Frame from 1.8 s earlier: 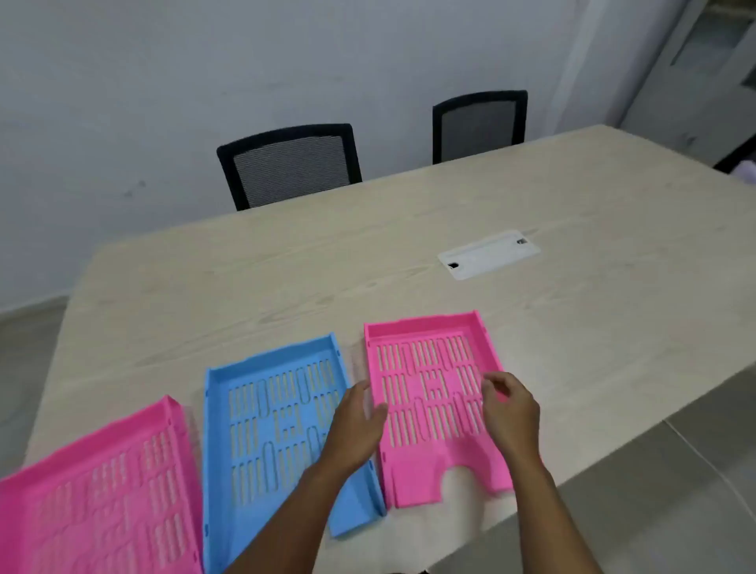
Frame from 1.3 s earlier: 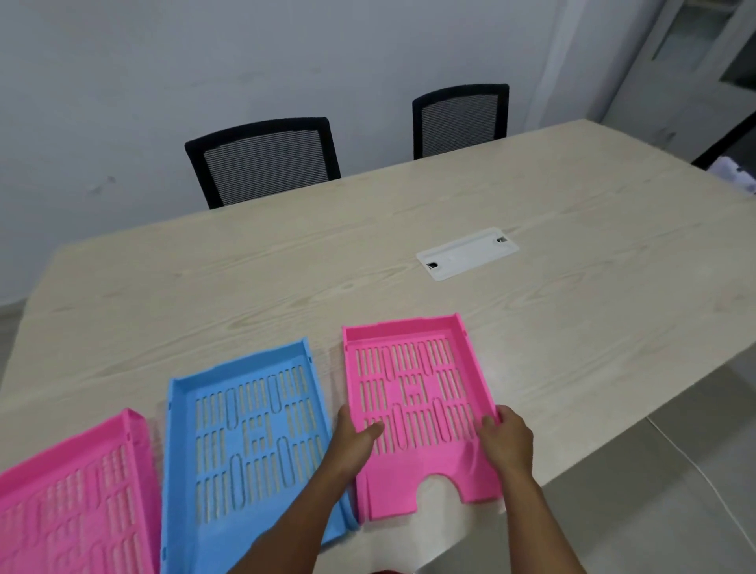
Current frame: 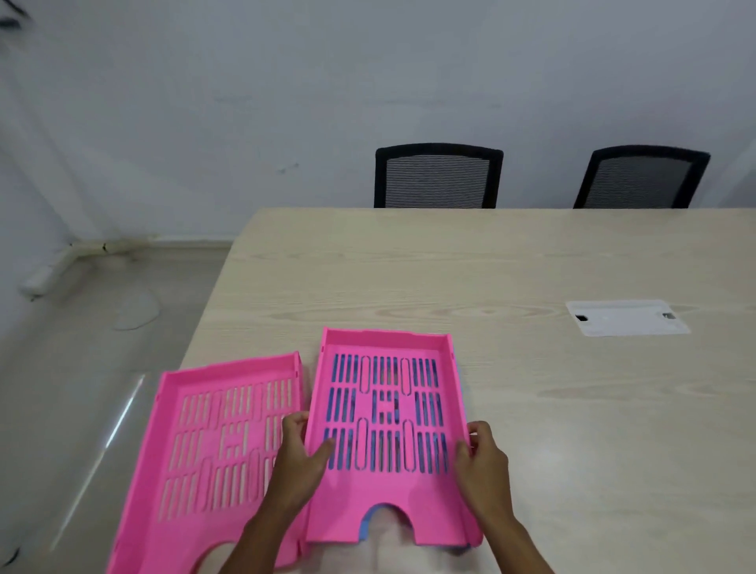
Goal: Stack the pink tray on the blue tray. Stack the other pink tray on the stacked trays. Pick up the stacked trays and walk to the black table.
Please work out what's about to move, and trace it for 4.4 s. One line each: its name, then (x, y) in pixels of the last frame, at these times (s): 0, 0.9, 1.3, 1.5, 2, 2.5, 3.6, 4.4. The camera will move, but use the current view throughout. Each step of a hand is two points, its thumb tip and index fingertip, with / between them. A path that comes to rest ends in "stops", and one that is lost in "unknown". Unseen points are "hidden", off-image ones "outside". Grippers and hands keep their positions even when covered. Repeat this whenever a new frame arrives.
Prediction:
pink plastic tray: (386, 428) (404, 430) (402, 423) (402, 421) (413, 421) stops
pink plastic tray: (222, 459) (222, 459) (222, 459) (222, 459) (222, 459) (218, 467) (410, 413) (406, 412)
left hand: (333, 442)/(316, 420) (338, 438)/(336, 418) (338, 435)/(330, 406) (338, 432)/(326, 405) (211, 445)/(198, 422) (150, 499)/(141, 496) (334, 423)/(332, 422) (344, 416)/(348, 420)
right hand: (466, 443)/(462, 443) (484, 446)/(478, 448) (484, 429)/(465, 445) (481, 422)/(474, 415) (325, 406)/(328, 380) (265, 451)/(296, 428) (490, 401)/(482, 380) (477, 395)/(453, 403)

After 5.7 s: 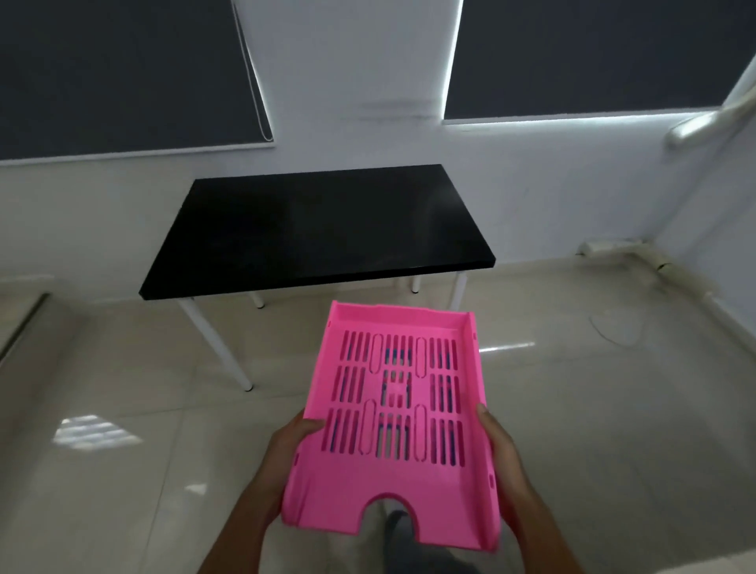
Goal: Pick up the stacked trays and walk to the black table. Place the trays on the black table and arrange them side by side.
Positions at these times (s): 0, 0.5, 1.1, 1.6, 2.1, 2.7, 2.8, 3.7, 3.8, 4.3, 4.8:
pink plastic tray: (324, 195) (324, 195) (324, 195) (324, 195) (324, 195) (324, 195) (324, 195) (324, 195) (324, 195) (316, 192) (237, 210)
pink plastic tray: (395, 412) (331, 251) (318, 202) (319, 187) (386, 164) (416, 204) (416, 208) stops
left hand: (330, 429)/(339, 426) (283, 251)/(290, 260) (280, 192)/(284, 196) (284, 174)/(286, 166) (359, 139)/(349, 141) (397, 176)/(385, 181) (397, 178)/(382, 188) (320, 160)/(317, 154) (305, 162)/(299, 157) (279, 170)/(280, 168) (188, 172)/(196, 181)
right hand: (477, 406)/(447, 414) (382, 227)/(368, 250) (351, 182)/(347, 200) (351, 167)/(348, 163) (419, 146)/(412, 137) (452, 182)/(444, 181) (452, 184)/(444, 183) (371, 167)/(375, 165) (360, 172)/(364, 169) (340, 166)/(342, 166) (258, 183)/(258, 178)

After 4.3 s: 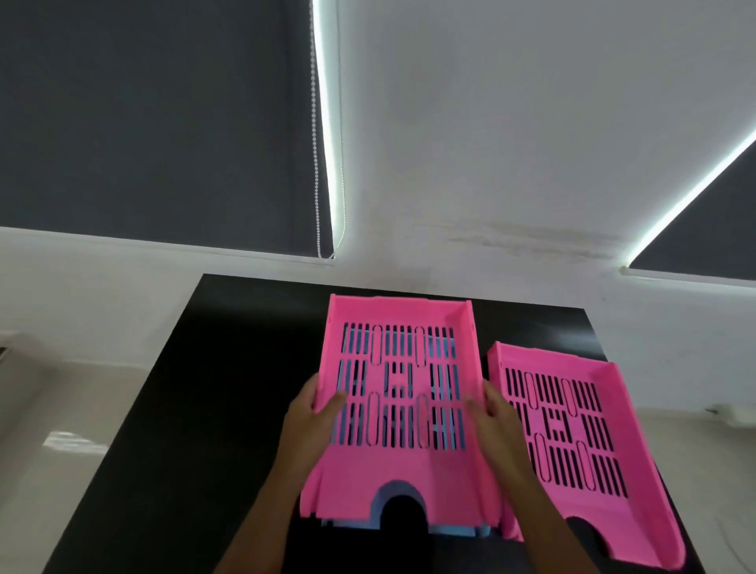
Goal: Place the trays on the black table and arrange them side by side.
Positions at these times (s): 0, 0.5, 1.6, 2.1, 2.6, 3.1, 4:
pink plastic tray: (398, 402) (252, 396) (256, 419) (256, 419) (256, 419) (269, 415) (283, 375)
blue plastic tray: (397, 438) (397, 438) (397, 438) (397, 438) (412, 422) (416, 418) (420, 380)
pink plastic tray: (567, 444) (567, 444) (567, 444) (567, 444) (567, 444) (551, 430) (545, 394)
left hand: (342, 394)/(344, 379) (162, 375)/(179, 379) (221, 411)/(201, 385) (348, 450)/(319, 401) (351, 446)/(333, 403) (354, 442)/(339, 399) (367, 395)/(350, 355)
right hand: (463, 399)/(462, 381) (296, 403)/(299, 377) (341, 399)/(353, 379) (457, 438)/(508, 419) (480, 446)/(498, 423) (487, 446)/(492, 426) (487, 412)/(484, 401)

